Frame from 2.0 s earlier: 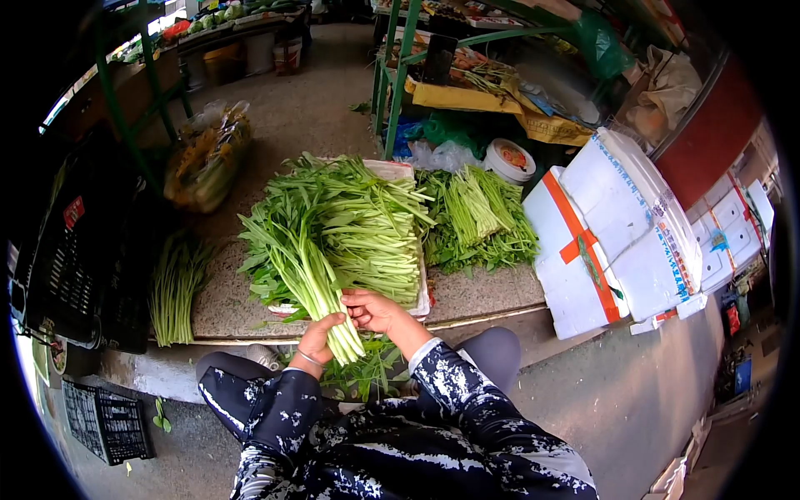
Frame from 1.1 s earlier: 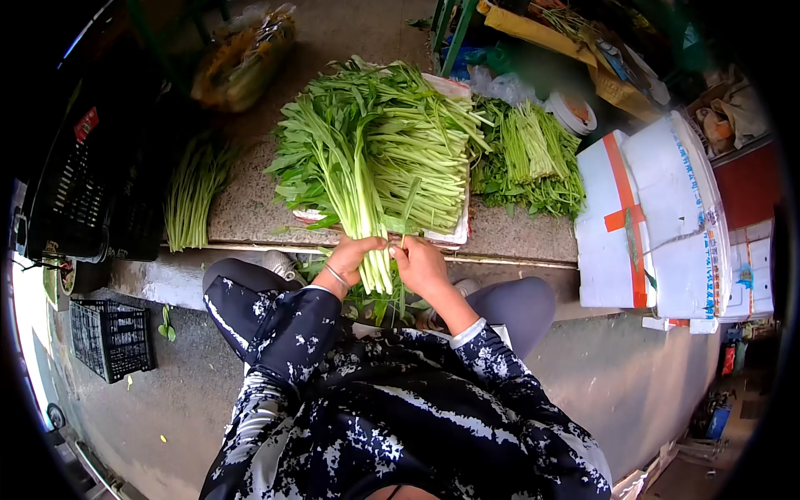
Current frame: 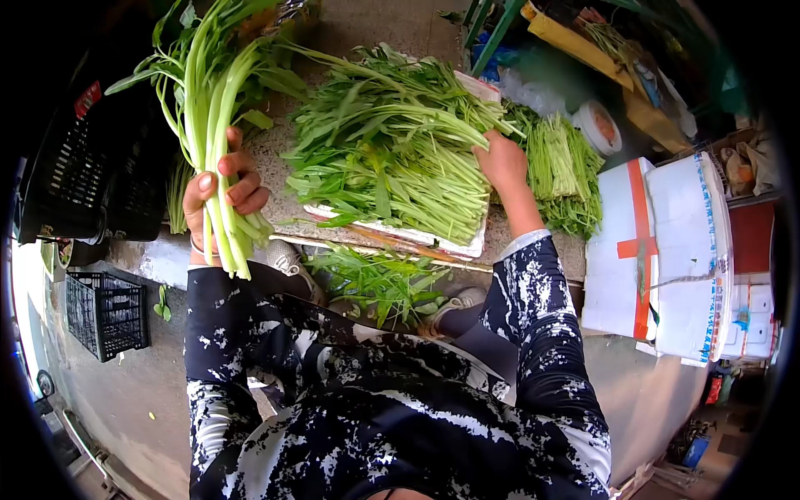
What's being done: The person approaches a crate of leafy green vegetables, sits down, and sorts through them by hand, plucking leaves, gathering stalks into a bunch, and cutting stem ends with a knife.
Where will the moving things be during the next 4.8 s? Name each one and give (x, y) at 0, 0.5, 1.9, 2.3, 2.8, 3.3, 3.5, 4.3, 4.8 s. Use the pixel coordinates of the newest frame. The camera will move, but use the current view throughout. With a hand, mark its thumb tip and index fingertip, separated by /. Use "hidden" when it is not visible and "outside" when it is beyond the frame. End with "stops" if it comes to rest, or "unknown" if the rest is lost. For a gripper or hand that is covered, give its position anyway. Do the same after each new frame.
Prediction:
bunch of water spinach: (210, 119) (216, 103) (77, 155) (132, 147) (351, 171) (345, 165) (355, 177) (343, 187) (286, 157)
single water spinach stalk: (419, 100) (438, 127) (364, 33) (520, 77) (387, 158) hidden hidden hidden hidden
left hand: (208, 183)/(238, 131) (217, 165)/(246, 118) (83, 349)/(83, 345) (184, 232)/(185, 177) (388, 231)/(392, 218) (378, 211)/(384, 198) (398, 236)/(402, 216) (381, 246)/(381, 219) (326, 210)/(326, 170)
right hand: (474, 152)/(483, 142) (468, 178)/(484, 171) (443, 18)/(449, 25) (527, 108)/(522, 115) (403, 218)/(405, 219) (437, 274)/(423, 278) (458, 252)/(430, 245) (458, 227)/(459, 217) (477, 175)/(490, 161)

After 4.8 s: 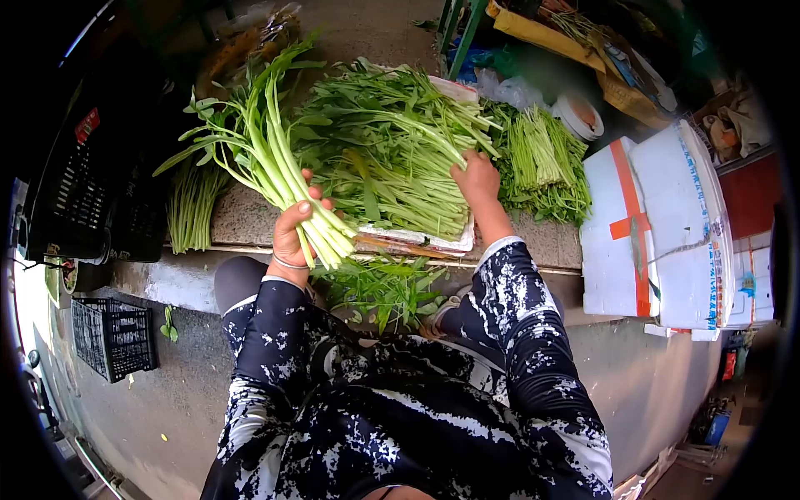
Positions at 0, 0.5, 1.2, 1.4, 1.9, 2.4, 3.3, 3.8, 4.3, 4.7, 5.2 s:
bunch of water spinach: (272, 162) (315, 185) (331, 186) (333, 186) (333, 190) (324, 191) (328, 192) (333, 194) (334, 198) (327, 198) (340, 194)
left hand: (311, 207)/(310, 173) (356, 225)/(353, 204) (378, 242)/(379, 229) (374, 245)/(376, 230) (369, 242)/(375, 231) (360, 232)/(366, 230) (364, 235)/(369, 231) (369, 236)/(376, 229) (368, 239)/(378, 233) (363, 237)/(371, 230) (369, 239)/(378, 230)
right hand: (456, 169)/(468, 155) (420, 203)/(438, 178) (389, 220)/(398, 216) (382, 236)/(384, 234) (377, 232)/(376, 219) (419, 202)/(432, 203) (405, 218)/(417, 217) (406, 223)/(409, 218) (391, 228)/(392, 226) (392, 213)/(399, 205) (381, 212)/(383, 217)

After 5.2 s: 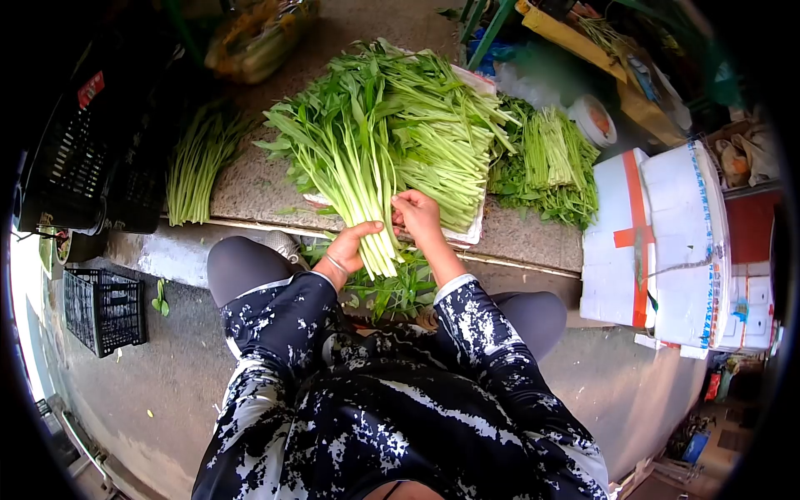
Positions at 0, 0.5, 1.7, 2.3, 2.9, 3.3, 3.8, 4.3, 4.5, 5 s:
bunch of water spinach: (352, 175) (347, 169) (351, 154) (361, 190) (319, 102) (335, 106) (337, 105) (341, 109) (345, 121) (360, 143)
single water spinach stalk: hidden hidden hidden hidden hidden hidden hidden (476, 102) (467, 109) (402, 135)
left hand: (379, 224)/(388, 215) (377, 222)/(384, 209) (384, 239)/(388, 211) (390, 257)/(397, 243) (310, 172)/(344, 131) (326, 159)/(351, 127) (346, 157)/(365, 124) (357, 151)/(370, 126) (365, 167)/(379, 141) (390, 192)/(400, 171)
right hand: (395, 197)/(395, 203) (407, 253)/(416, 252) (396, 159)/(392, 160) (382, 192)/(382, 205) (455, 151)/(457, 150) (565, 249)/(561, 247) (538, 173)/(546, 165) (488, 165)/(476, 161) (474, 186)/(461, 178) (419, 214)/(420, 204)

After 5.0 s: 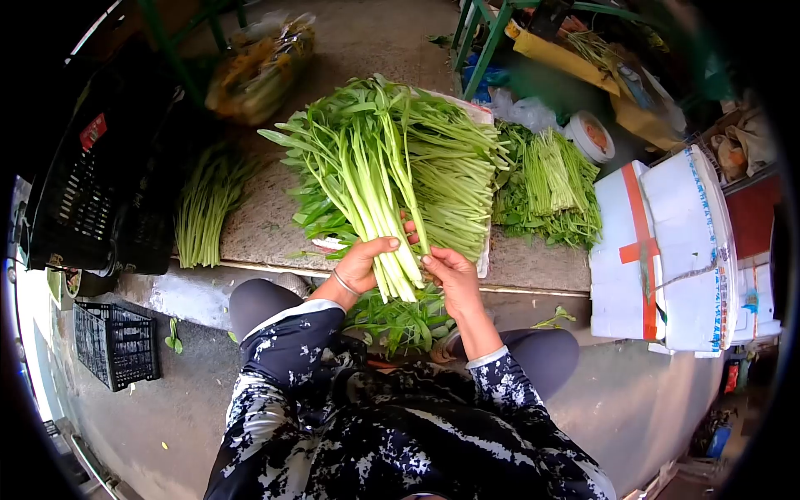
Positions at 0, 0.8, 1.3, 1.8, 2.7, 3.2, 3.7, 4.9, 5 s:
single water spinach stalk: (405, 181) (392, 186) (393, 200) (393, 214) hidden hidden hidden hidden hidden
left hand: (397, 241)/(406, 218) (397, 251)/(407, 240) (394, 242)/(404, 229) (392, 253)/(403, 237) (394, 261)/(405, 246) stops
right hand: (426, 260)/(426, 249) (417, 243)/(415, 238) (430, 278)/(425, 282) (421, 260)/(413, 260) (400, 215)/(408, 217) (410, 201)/(408, 207) (408, 237)/(409, 245) (409, 269)/(416, 267) (419, 292)/(424, 291)

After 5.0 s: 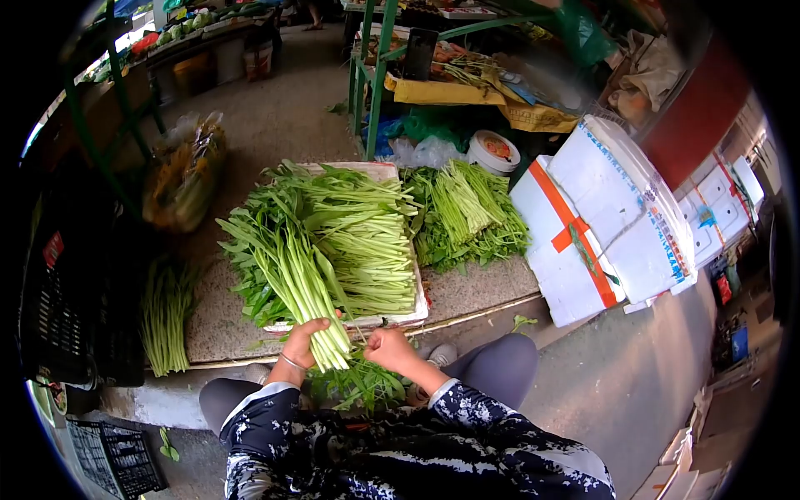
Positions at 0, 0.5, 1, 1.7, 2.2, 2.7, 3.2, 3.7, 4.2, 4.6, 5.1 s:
bunch of water spinach: (294, 275) (295, 267) (310, 281) (333, 293) (332, 290) (367, 268) (406, 275) (401, 262) (381, 264) (386, 263) (398, 274)
small red-handled knife: hidden (429, 294) (429, 294) (429, 294) (427, 295) (450, 303) (481, 290) (456, 299) (447, 310) (447, 325) (452, 314)
left hand: (327, 323)/(335, 312) (338, 323)/(344, 308) (331, 320)/(350, 305) (359, 315)/(367, 299) (349, 319)/(349, 286) (383, 276)/(378, 248) (438, 273)/(437, 264) (438, 254)/(443, 250) (430, 260)/(434, 257) (424, 261)/(431, 258) (430, 273)/(434, 267)
right hand: (365, 347)/(369, 345) (327, 335)/(339, 307) (338, 353)/(335, 340) (412, 317)/(384, 320) (433, 292)/(435, 294) (440, 303)/(437, 310) (470, 284)/(461, 286) (444, 308)/(447, 302) (440, 304)/(444, 294) (439, 325)/(445, 315) (443, 314)/(458, 294)

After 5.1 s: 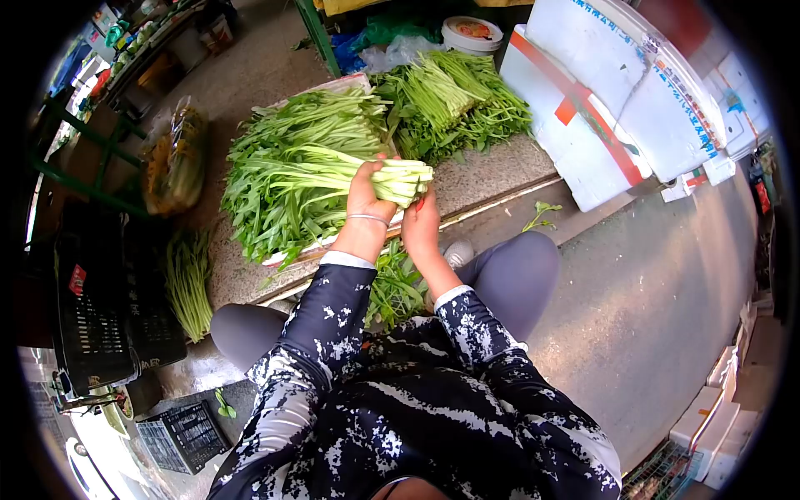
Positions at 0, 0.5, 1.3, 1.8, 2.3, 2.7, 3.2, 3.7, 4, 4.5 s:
bunch of water spinach: (344, 172) (342, 175) (329, 168) (321, 173) (318, 169) (320, 175) (292, 194) (155, 250) (149, 246) (141, 263)
small red-handled knife: (419, 203) (415, 203) (418, 184) (376, 153) (394, 204) (383, 248) (419, 232) (406, 226) (404, 222) (252, 180)
left hand: (378, 162)/(384, 155) (383, 169)/(384, 157) (338, 150)/(352, 139) (329, 156)/(345, 145) (323, 153)/(341, 139) (331, 160)/(348, 148) (342, 201)/(355, 187) (172, 276)/(179, 234) (161, 270)/(167, 236) (146, 301)/(160, 257)
right hand: (413, 205)/(428, 180) (415, 215)/(447, 183) (434, 168)/(412, 189) (389, 134)/(355, 150) (407, 184)/(391, 222) (394, 211)/(388, 246) (423, 231)/(445, 238) (415, 201)/(432, 225) (412, 204)/(428, 223) (266, 185)/(273, 173)

